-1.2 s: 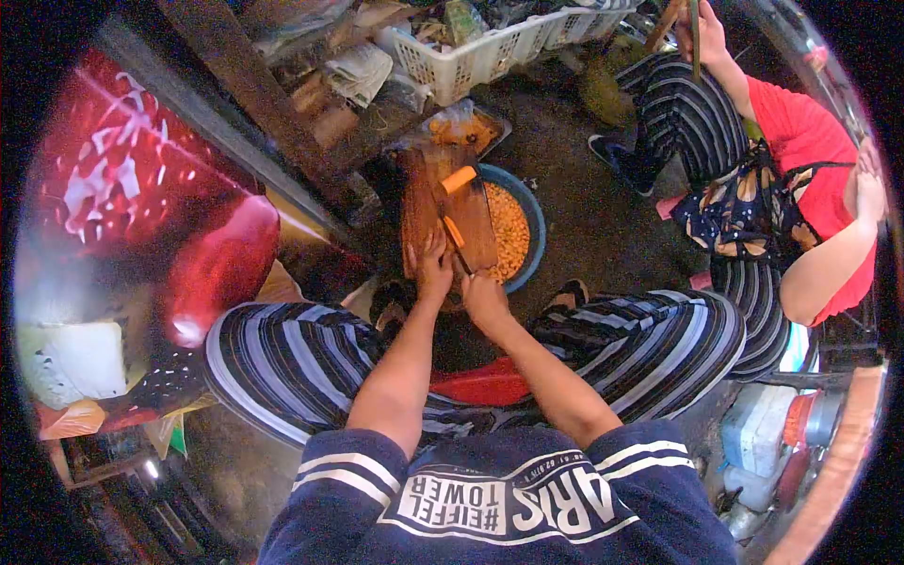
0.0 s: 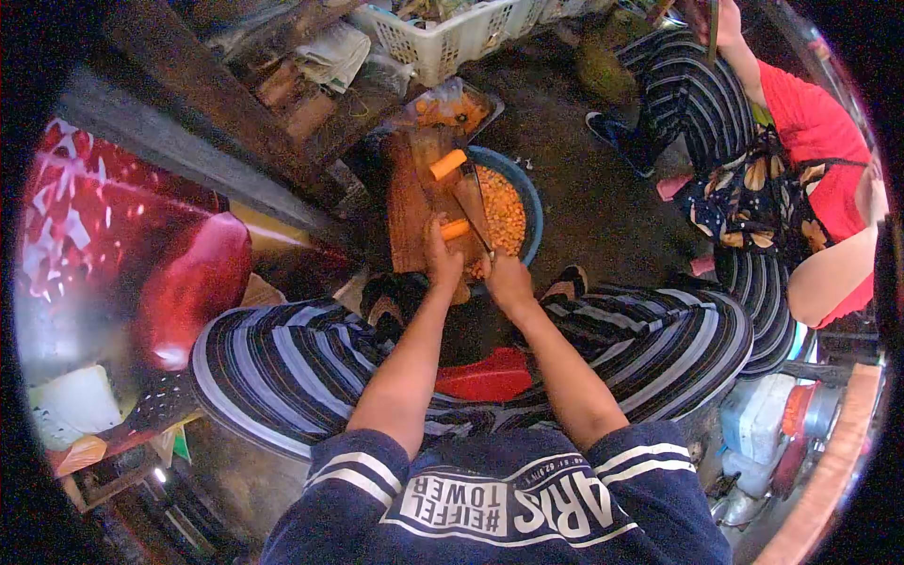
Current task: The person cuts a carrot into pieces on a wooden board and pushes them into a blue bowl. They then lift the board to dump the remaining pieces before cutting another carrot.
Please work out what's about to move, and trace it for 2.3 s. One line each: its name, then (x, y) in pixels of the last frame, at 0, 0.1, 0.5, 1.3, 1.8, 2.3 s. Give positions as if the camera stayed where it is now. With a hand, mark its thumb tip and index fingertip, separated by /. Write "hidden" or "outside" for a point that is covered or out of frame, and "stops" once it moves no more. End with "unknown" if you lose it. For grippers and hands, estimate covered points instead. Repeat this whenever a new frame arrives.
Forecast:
kitchen knife: (482, 212) (473, 223) (466, 225) (456, 215) (450, 222) (445, 225)
left hand: (456, 244)/(444, 214) (449, 243)/(441, 214) (437, 241)/(438, 232) stops
right hand: (485, 257)/(497, 262) (486, 255)/(498, 260) (477, 257)/(488, 264) (473, 247)/(481, 254) (465, 250)/(477, 260) (461, 252)/(473, 262)

